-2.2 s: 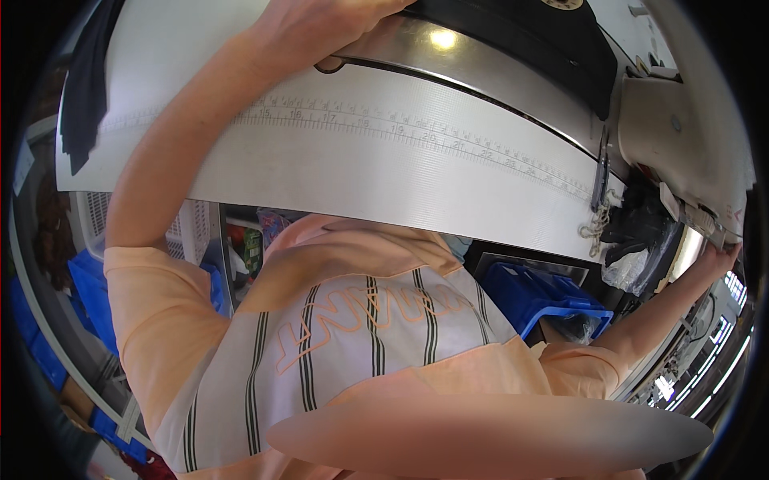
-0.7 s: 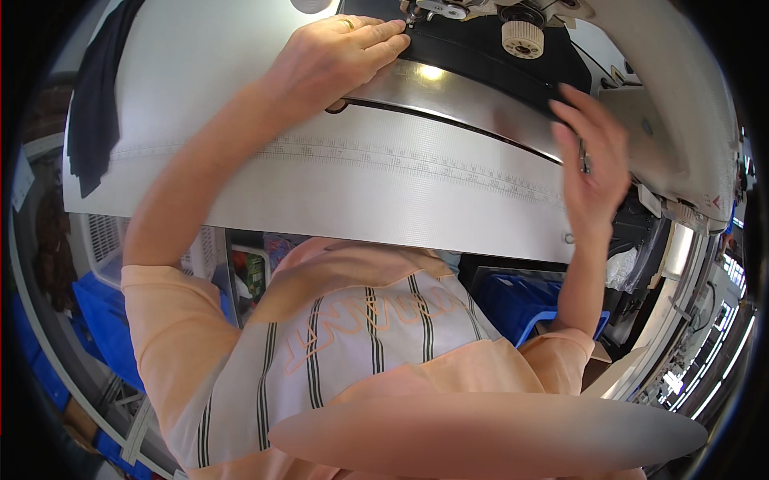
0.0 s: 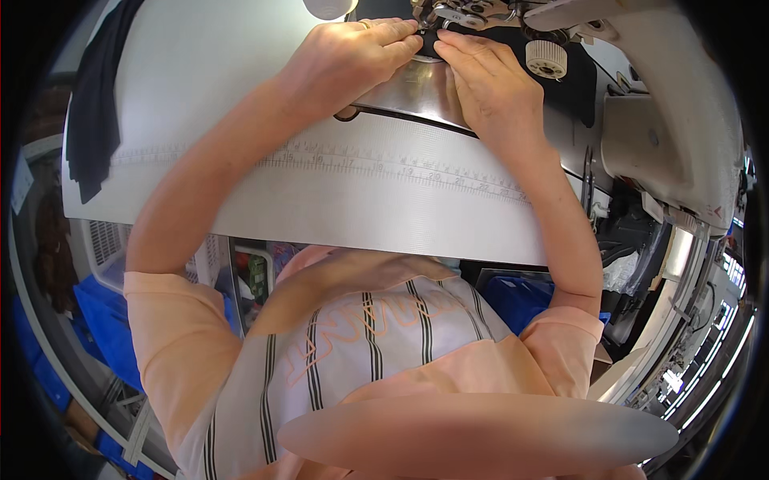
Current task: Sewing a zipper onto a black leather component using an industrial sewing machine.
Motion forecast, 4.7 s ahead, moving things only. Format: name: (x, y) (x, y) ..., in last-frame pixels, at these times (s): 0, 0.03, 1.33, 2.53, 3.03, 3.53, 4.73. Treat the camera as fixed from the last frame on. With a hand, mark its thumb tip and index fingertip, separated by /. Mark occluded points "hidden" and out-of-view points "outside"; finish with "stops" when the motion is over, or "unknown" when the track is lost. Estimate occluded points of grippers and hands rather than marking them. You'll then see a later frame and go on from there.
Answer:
black leather panel with zipper: (511, 50) (512, 52) (451, 145) (452, 144) (461, 137) (465, 127) (457, 130)
left hand: (384, 57)/(422, 36) (384, 57)/(422, 36) (395, 86)/(402, 40) (406, 86)/(404, 49) (381, 218)/(417, 193) (422, 173)/(383, 167) (367, 234)/(400, 198)
right hand: (452, 66)/(445, 47) (451, 66)/(445, 46) (432, 152)/(441, 103) (451, 83)/(453, 38) (470, 238)/(470, 226) (441, 242)/(457, 201) (447, 198)/(420, 164)

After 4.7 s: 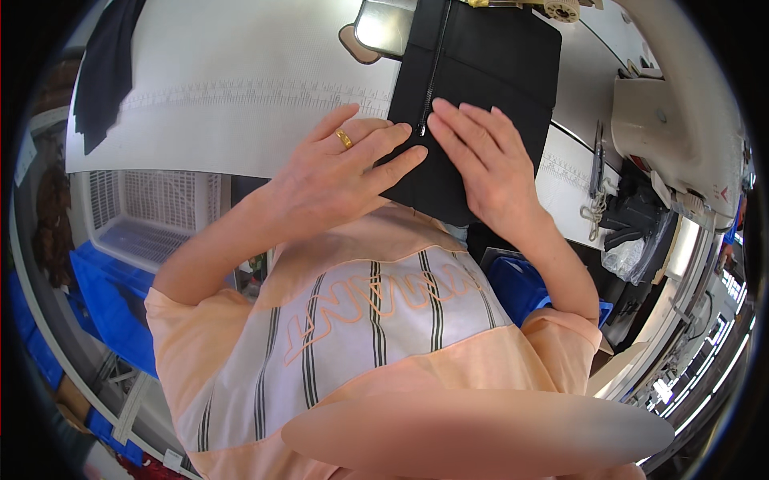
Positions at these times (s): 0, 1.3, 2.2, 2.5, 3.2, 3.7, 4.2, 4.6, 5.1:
black leather panel with zipper: (475, 90) (480, 69) (482, 35) (476, 22) (477, 14) (483, 18) (494, 27) stops
left hand: (378, 192)/(415, 152) (411, 53)/(427, 31) (418, 44)/(433, 20) (422, 52)/(435, 25) (422, 42)/(435, 17) (431, 28)/(441, 3) (431, 22)/outside (430, 27)/(435, 5) (425, 26)/(439, 6)
right hand: (462, 159)/(437, 120) (456, 152)/(426, 116) (470, 83)/(441, 53) (474, 66)/(448, 36) (475, 36)/(465, 13) (473, 30)/(463, 6) unknown

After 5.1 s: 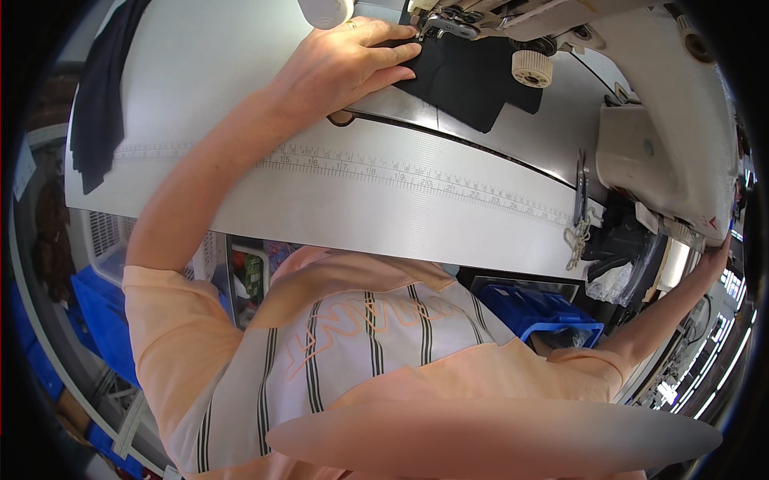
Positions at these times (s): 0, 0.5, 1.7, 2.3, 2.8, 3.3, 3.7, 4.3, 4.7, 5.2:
black leather panel with zipper: (466, 72) (463, 72) (468, 94) (467, 132) (462, 129) (475, 128) stops
left hand: (399, 74)/(413, 50) (398, 71)/(415, 47) (366, 60)/(386, 39) (406, 113)/(410, 65) (399, 109)/(413, 59) (407, 114)/(413, 59) (411, 115)/(409, 58) (415, 114)/(412, 57) (410, 115)/(408, 58) (395, 111)/(412, 60)
right hand: (730, 243)/(724, 232) (585, 112)/(584, 90) (593, 105)/(600, 109) (432, 54)/(439, 49) (468, 102)/(468, 78) (720, 243)/(720, 234) (728, 222)/(722, 213) (729, 229)/(724, 219) (725, 226)/(722, 214) (729, 215)/(728, 209)

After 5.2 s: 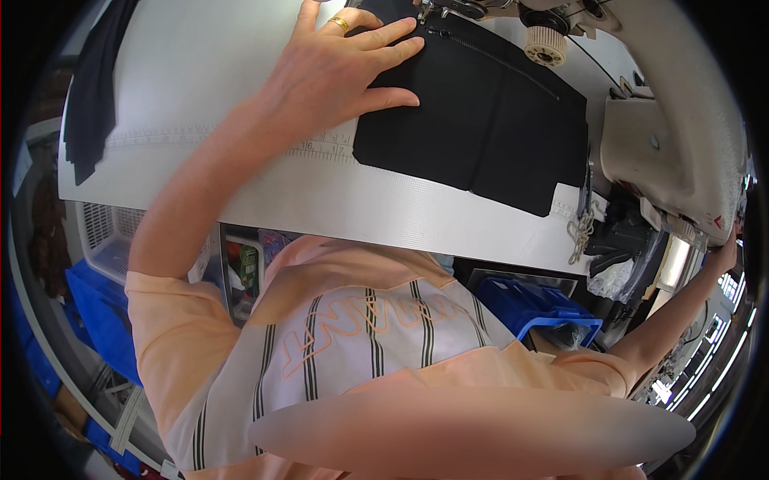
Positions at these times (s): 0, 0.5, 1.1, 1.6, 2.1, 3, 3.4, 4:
left hand: (396, 95)/(415, 43) (410, 101)/(412, 40) (409, 99)/(413, 40) (403, 98)/(419, 45) (406, 91)/(424, 41) (397, 82)/(422, 38) unknown
right hand: (732, 222)/(731, 217) (733, 224)/(728, 218) (731, 223)/(728, 219) (734, 214)/(732, 211) (735, 216)/(735, 214) (719, 249)/(718, 230) (719, 252)/(718, 230) (723, 245)/(721, 231)

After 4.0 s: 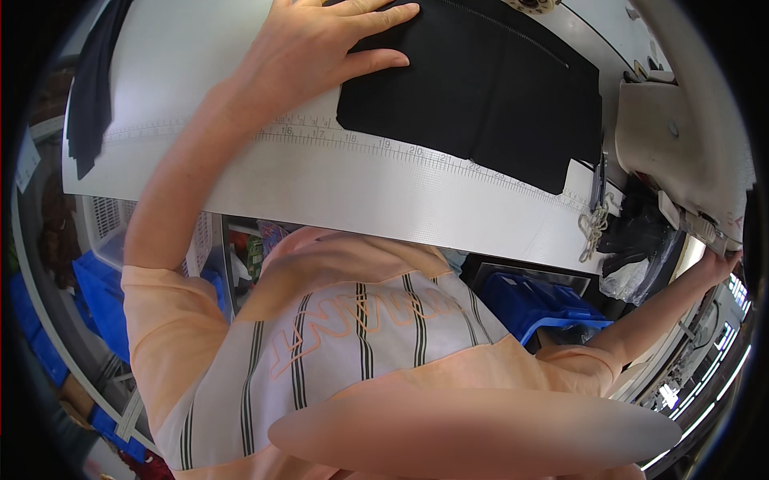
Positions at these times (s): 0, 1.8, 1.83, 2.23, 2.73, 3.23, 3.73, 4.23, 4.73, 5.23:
black leather panel with zipper: (475, 82) (472, 87) (474, 85) (476, 86) (474, 86) (452, 100) (399, 230) (380, 223) (373, 227) (368, 226)
metal thread snips: (598, 185) (598, 185) (598, 185) (598, 185) (598, 185) (598, 185) (598, 185) (592, 148) (576, 153) (389, 107)
left hand: (394, 63)/(405, 8) (385, 59)/(407, 10) (382, 57)/(406, 9) (388, 63)/(404, 15) (381, 66)/(401, 19) (373, 51)/(393, 11) (404, 251)/(454, 212) (396, 243)/(418, 199) (395, 244)/(417, 204) (391, 234)/(414, 207)
right hand: (739, 247)/(737, 231) (738, 245)/(737, 224) (737, 244)/(736, 222) (737, 243)/(733, 226) (726, 273)/(727, 263) (525, 92)/(546, 105) (435, 327)/(449, 330) (593, 154)/(607, 152) (575, 162)/(584, 150) (416, 116)/(413, 81)

